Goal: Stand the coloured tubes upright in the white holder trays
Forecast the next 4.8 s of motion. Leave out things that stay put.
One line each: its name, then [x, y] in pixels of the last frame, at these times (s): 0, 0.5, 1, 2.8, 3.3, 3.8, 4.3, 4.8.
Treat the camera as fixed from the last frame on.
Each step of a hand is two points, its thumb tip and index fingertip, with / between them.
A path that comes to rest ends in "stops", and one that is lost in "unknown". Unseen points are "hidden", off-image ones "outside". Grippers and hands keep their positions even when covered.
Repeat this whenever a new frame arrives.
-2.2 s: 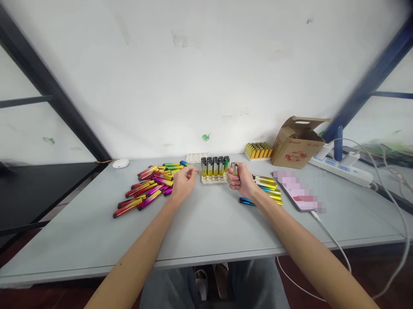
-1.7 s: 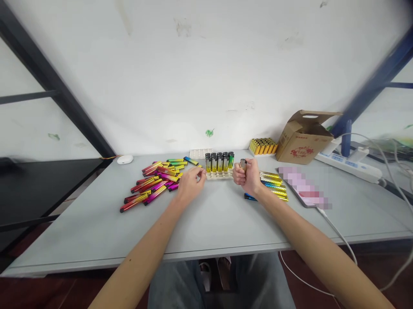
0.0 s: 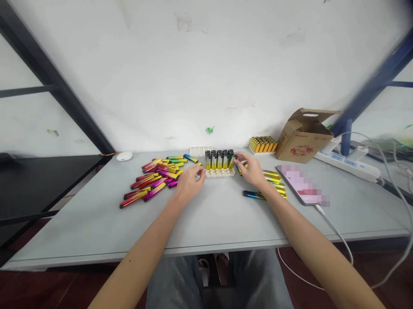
right hand: [236, 160]/[234, 154] [242, 157]/[241, 148] [281, 174]/[296, 165] unknown

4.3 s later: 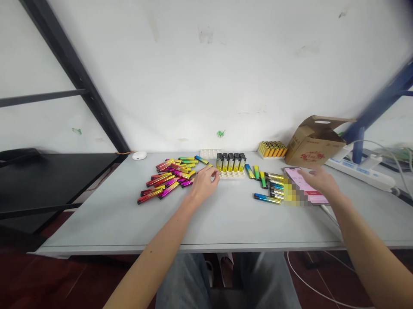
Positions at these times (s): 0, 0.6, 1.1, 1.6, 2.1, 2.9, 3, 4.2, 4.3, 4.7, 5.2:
green and gold lighter: [257, 172] [257, 172] [257, 172] [257, 172] [257, 172] [257, 172] [257, 172] [257, 172] [257, 172] [261, 165] [262, 162]
left hand: [217, 174]/[219, 177] [215, 173]/[217, 177] [217, 173]/[219, 176] [216, 171]/[218, 174] [216, 172]/[218, 172] [215, 172]/[217, 171] [214, 172]/[217, 171] [204, 172]/[206, 172] [204, 172]/[205, 171] [209, 172]/[211, 171] [209, 174]/[210, 171]
right hand: [298, 168]/[307, 167] [291, 166]/[297, 165] [291, 172]/[303, 169] [291, 178]/[307, 172] [290, 179]/[310, 170] [288, 175]/[303, 168] [285, 170]/[294, 164] [258, 166]/[257, 165] [256, 167]/[257, 168] [258, 159]/[262, 155] [263, 160]/[267, 159]

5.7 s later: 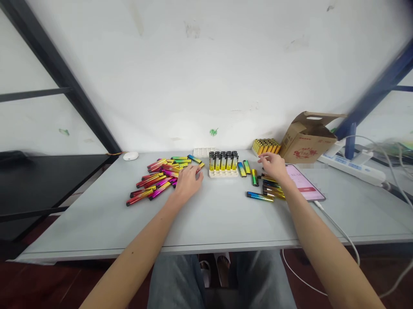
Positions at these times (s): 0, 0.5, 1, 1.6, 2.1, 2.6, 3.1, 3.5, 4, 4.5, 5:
silver and gold lighter: [270, 173] [270, 173] [270, 173] [263, 159] [226, 183] [205, 170] [199, 171] stops
left hand: [200, 173]/[202, 172] [202, 169]/[202, 173] [203, 171]/[204, 173] [203, 171]/[207, 171] [232, 190]/[231, 187] [211, 169]/[212, 165] [196, 157]/[201, 172] [199, 163]/[200, 173] stops
right hand: [261, 158]/[258, 158] [278, 152]/[270, 147] [273, 162]/[269, 158] [259, 155]/[262, 150] [222, 176]/[223, 171] [249, 155]/[246, 159] [249, 166]/[252, 165] stops

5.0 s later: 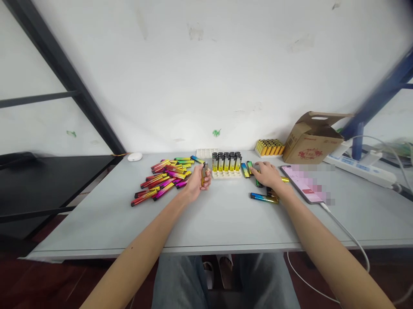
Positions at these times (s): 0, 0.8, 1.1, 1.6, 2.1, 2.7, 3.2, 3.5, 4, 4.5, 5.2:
silver and gold lighter: [203, 173] [202, 165] [203, 163] [204, 163] [211, 163] [216, 163] stops
silver and gold lighter: [274, 177] [274, 177] [274, 177] [274, 177] [274, 177] [274, 177] [274, 177] [274, 177] [267, 172] [257, 157] [244, 171]
left hand: [204, 164]/[207, 175] [210, 166]/[210, 166] [210, 164]/[210, 166] [213, 166]/[207, 164] [217, 166]/[214, 163] [217, 169]/[212, 158] [214, 170]/[214, 157] [216, 174]/[211, 157] [217, 179]/[210, 165] [213, 171]/[213, 167] [221, 176]/[219, 182]
right hand: [251, 168]/[256, 165] [258, 160]/[264, 156] [257, 160]/[261, 157] [258, 158]/[258, 158] [257, 160]/[259, 158] [271, 152]/[268, 152] [270, 173]/[270, 171] [268, 175]/[268, 173] [264, 172]/[266, 171] [253, 150]/[247, 156] [244, 161]/[230, 161]

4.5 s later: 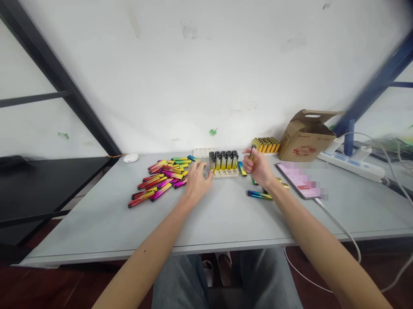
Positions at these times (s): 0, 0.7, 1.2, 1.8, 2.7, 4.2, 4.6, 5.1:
silver and gold lighter: [252, 155] [240, 169] [229, 171] [221, 176] [208, 171] [210, 176] [210, 175] [218, 175]
left hand: [211, 170]/[210, 166] [218, 175]/[217, 181] [217, 164]/[223, 177] [227, 178]/[228, 181] [217, 168]/[213, 170] [211, 167]/[213, 174] [208, 164]/[213, 172] [220, 170]/[218, 175]
right hand: [249, 149]/[243, 155] [241, 160]/[227, 160] [228, 169]/[223, 168] [240, 159]/[223, 164] [270, 145]/[249, 155] [266, 146]/[246, 157] [267, 146]/[247, 157] [250, 150]/[238, 161]

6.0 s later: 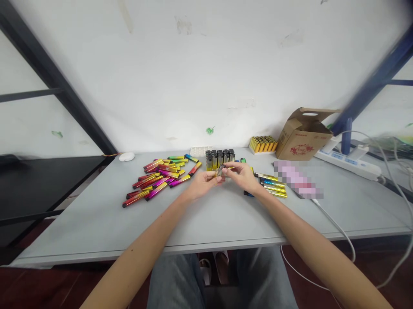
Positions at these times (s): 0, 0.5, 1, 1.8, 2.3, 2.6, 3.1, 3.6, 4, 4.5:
silver and gold lighter: [219, 173] [221, 166] [214, 162] stops
silver and gold lighter: [267, 176] [267, 176] [267, 176] [267, 176] [267, 176] [262, 174] [258, 164] [238, 164] [233, 168] [227, 171]
left hand: [224, 179]/[227, 177] [218, 178]/[217, 173] [203, 173]/[206, 171] [202, 172]/[203, 165] [205, 173]/[204, 165] [205, 173]/[204, 165] [204, 173]/[204, 166] [205, 172]/[206, 167] [203, 170]/[203, 164] [227, 179]/[230, 178]
right hand: [222, 169]/[222, 170] [225, 164]/[225, 168] [216, 166]/[215, 160] [228, 164]/[223, 158] [254, 170]/[254, 169] [257, 177]/[258, 176] [252, 160]/[258, 160] [238, 159]/[235, 161] [236, 160]/[227, 163] [230, 170]/[229, 168]

